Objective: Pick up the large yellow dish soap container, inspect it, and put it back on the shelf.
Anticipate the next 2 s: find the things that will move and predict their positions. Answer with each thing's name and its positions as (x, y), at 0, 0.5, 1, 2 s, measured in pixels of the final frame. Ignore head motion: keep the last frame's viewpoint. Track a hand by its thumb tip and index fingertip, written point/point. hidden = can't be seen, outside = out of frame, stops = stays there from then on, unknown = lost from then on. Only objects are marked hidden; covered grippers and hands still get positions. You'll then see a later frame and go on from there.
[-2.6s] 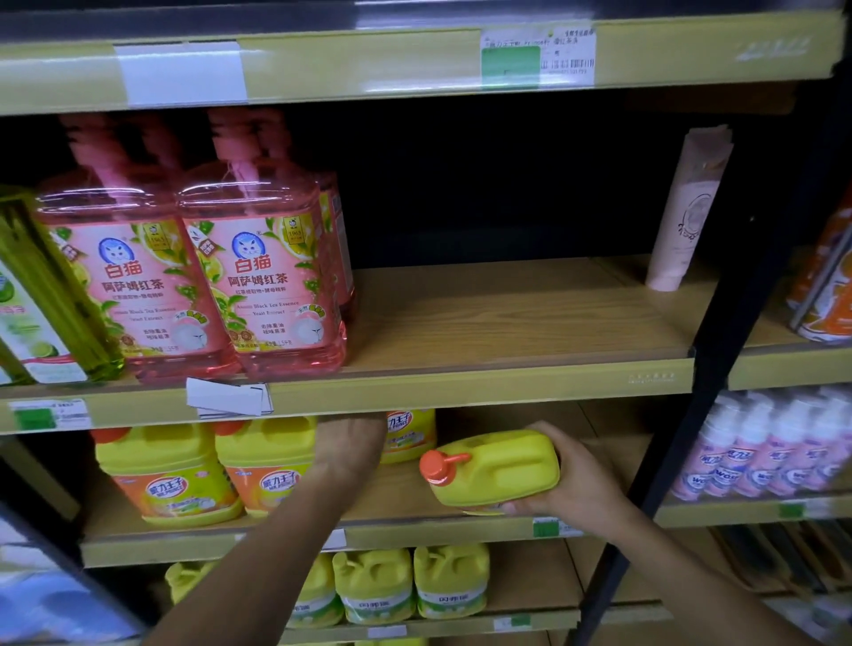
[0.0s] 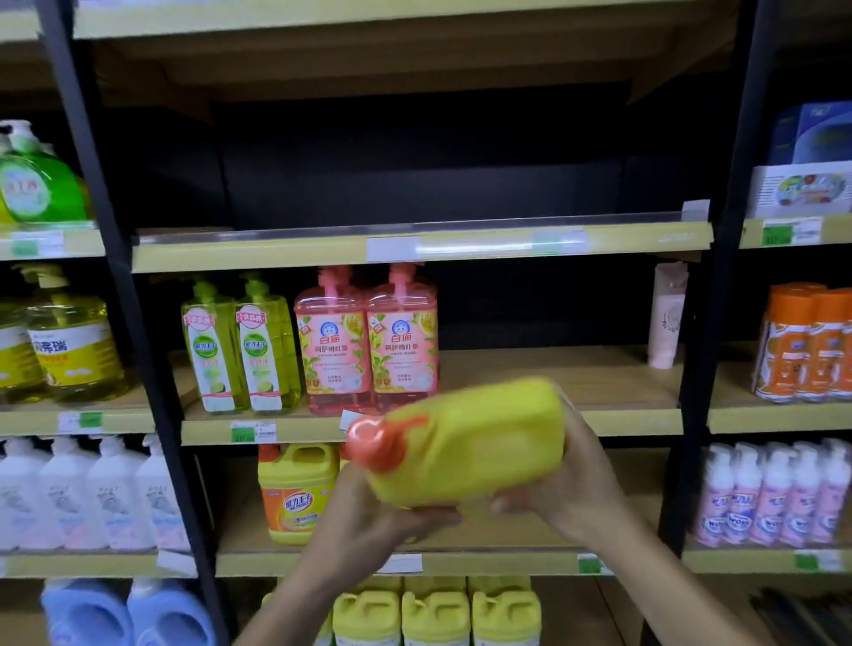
large yellow dish soap jug with orange cap: (463, 444) (419, 473) (434, 487) (460, 487)
left hand: (456, 517)/(429, 464) (418, 516)/(417, 483) (444, 551)/(445, 504) (446, 518)/(425, 495)
right hand: (486, 499)/(491, 402) (435, 530)/(463, 431) (464, 526)/(465, 436) (480, 516)/(489, 468)

